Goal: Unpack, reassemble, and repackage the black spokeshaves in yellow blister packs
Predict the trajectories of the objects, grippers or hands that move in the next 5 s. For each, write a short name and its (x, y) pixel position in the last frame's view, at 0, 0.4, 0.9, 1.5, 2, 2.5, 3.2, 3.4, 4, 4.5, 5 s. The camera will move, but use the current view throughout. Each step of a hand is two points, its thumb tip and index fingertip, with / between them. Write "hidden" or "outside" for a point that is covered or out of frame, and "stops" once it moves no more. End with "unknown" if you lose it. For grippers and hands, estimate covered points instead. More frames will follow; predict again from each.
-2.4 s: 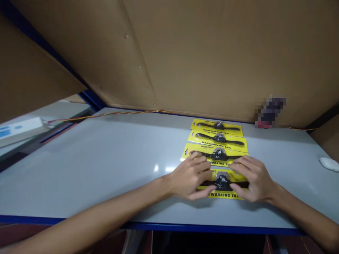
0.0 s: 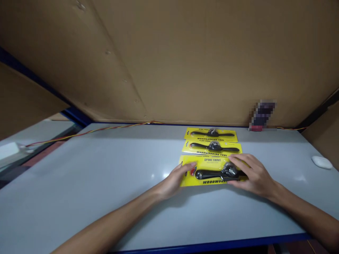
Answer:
black spokeshave: (229, 171) (230, 167) (229, 162) (232, 190) (232, 190) (232, 190) (225, 191) stops
black spokeshave: (216, 164) (216, 164) (216, 164) (216, 164) (216, 164) (216, 164) (216, 164) (220, 165) (228, 168) (226, 164) (224, 165)
yellow backing card: (218, 171) (220, 169) (181, 158) (154, 149) (145, 160) stops
yellow backing card: (213, 166) (213, 166) (213, 166) (213, 166) (213, 166) (213, 166) (213, 166) (216, 167) (219, 164) (214, 160) (172, 146)
clear plastic blister cover: (228, 171) (229, 167) (228, 163) (232, 157) (271, 150) (273, 152) (276, 161) stops
clear plastic blister cover: (216, 164) (216, 164) (216, 164) (216, 164) (216, 164) (216, 164) (216, 164) (220, 165) (227, 167) (225, 164) (224, 164)
left hand: (198, 162)/(208, 165) (202, 158)/(208, 156) unknown
right hand: (229, 179)/(228, 157) (231, 172)/(228, 156) (225, 172)/(228, 156) (235, 166)/(236, 151) (270, 146)/(269, 144) (265, 147)/(263, 147) (225, 190)/(234, 186) (224, 187)/(233, 183) (226, 175)/(224, 153) (224, 170)/(222, 153) (225, 171)/(222, 155)

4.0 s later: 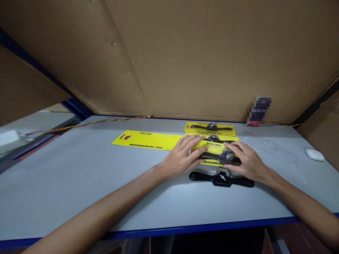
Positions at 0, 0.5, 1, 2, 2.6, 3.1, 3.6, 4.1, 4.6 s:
yellow backing card: (217, 153) (213, 149) (172, 136) (142, 141) stops
yellow backing card: (213, 138) (213, 138) (213, 138) (213, 138) (207, 141) (207, 138) (200, 135) (187, 130) (142, 135)
clear plastic blister cover: (225, 156) (223, 152) (222, 153) (255, 140) (266, 145) stops
clear plastic blister cover: (213, 139) (213, 139) (213, 139) (213, 139) (214, 140) (216, 138) (212, 136) (218, 137) (220, 130)
left hand: (201, 159)/(207, 147) (199, 144)/(198, 145) (159, 120)/(151, 126) (186, 142)/(185, 139) (182, 144)/(183, 134) (182, 136)/(184, 128) (184, 129)/(192, 132) (167, 119)/(170, 124) (112, 115)/(111, 113)
right hand: (224, 164)/(222, 144) (222, 160)/(221, 144) (223, 161)/(220, 147) (252, 139)/(248, 132) (211, 145)/(212, 137) (216, 145)/(216, 135) (213, 144)/(208, 130) (218, 144)/(215, 132) (226, 140)/(224, 128)

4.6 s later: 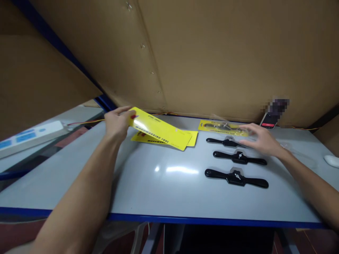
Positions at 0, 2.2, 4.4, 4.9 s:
black spokeshave: (225, 126) (231, 123) (232, 134) (232, 134)
yellow backing card: (160, 131) (158, 140) (158, 140) hidden
yellow backing card: (223, 128) (223, 122) (168, 133) (166, 133)
clear plastic blister cover: (236, 130) (285, 147) hidden hidden
clear plastic blister cover: (225, 126) (231, 123) (276, 136) (277, 145)
left hand: (136, 111)/(134, 109) (204, 114)/(204, 122) (144, 118)/(140, 119) (196, 144)/(197, 131)
right hand: (240, 140)/(238, 128) (228, 130)/(227, 118) (275, 135)/(276, 129) (280, 149)/(285, 144)

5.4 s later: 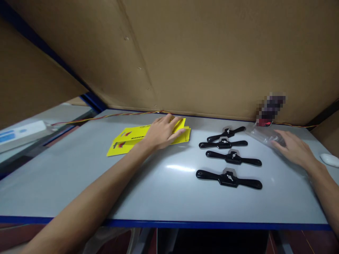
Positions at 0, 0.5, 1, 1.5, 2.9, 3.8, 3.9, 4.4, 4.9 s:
left hand: (184, 128)/(182, 120) (174, 145)/(179, 127) (174, 140)/(178, 125) (173, 141)/(177, 128) (169, 140)/(170, 125) (160, 141)/(170, 128) (161, 142)/(172, 128) (186, 147)/(188, 128) (188, 144)/(192, 131)
right hand: (271, 140)/(273, 132) (275, 137)/(273, 131) (275, 137)/(272, 131) (275, 137)/(273, 131) (275, 137)/(273, 131) (269, 141)/(271, 133) (270, 141)/(271, 133) (270, 140)/(269, 131) (279, 136)/(287, 141)

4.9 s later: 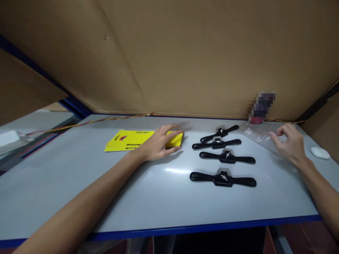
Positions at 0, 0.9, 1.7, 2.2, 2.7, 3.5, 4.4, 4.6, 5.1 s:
black spokeshave: (223, 179) (221, 164) (218, 172) stops
black spokeshave: (227, 157) (225, 152) (221, 149) stops
left hand: (181, 146)/(184, 133) (212, 171)/(219, 161) (212, 174)/(210, 172) (210, 171)/(213, 164) (215, 179)/(216, 165) (216, 176)/(212, 168) (214, 171)/(214, 167) (214, 170)/(213, 166) (213, 170)/(216, 165)
right hand: (271, 132)/(279, 137) (246, 139)/(243, 140) (223, 170)/(224, 173) (226, 170)/(222, 172) (224, 167)/(218, 165) (218, 169)/(220, 167) (222, 171)/(221, 166) (218, 168)/(219, 165) (218, 168)/(219, 163)

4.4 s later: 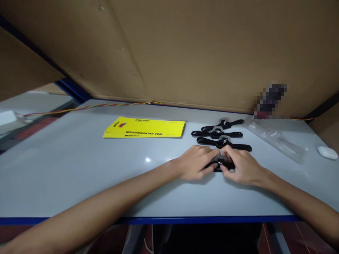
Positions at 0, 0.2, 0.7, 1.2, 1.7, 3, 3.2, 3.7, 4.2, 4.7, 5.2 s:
spokeshave blade with black cap: hidden hidden hidden hidden hidden (222, 159) (219, 158) (213, 153) (218, 156) (215, 157) (215, 157)
small silver thumbscrew: hidden hidden hidden hidden hidden (219, 164) (218, 163) (225, 155) (225, 158) stops
left hand: (215, 164)/(215, 161) (216, 163)/(215, 160) (215, 164)/(217, 159) (215, 163)/(217, 159) (215, 162)/(215, 161) (215, 159)/(213, 161) (215, 157)/(214, 159) (212, 148)/(207, 155) (213, 155)/(212, 156) (205, 141)/(206, 141) (208, 143)/(208, 143)
right hand: (223, 165)/(223, 159) (220, 161)/(221, 159) (219, 162)/(221, 157) (220, 162)/(220, 159) (222, 162)/(221, 160) (224, 163)/(223, 157) (223, 162)/(219, 162) (229, 155)/(231, 160) (231, 152)/(229, 154) (224, 143)/(234, 146) (222, 144)/(229, 147)

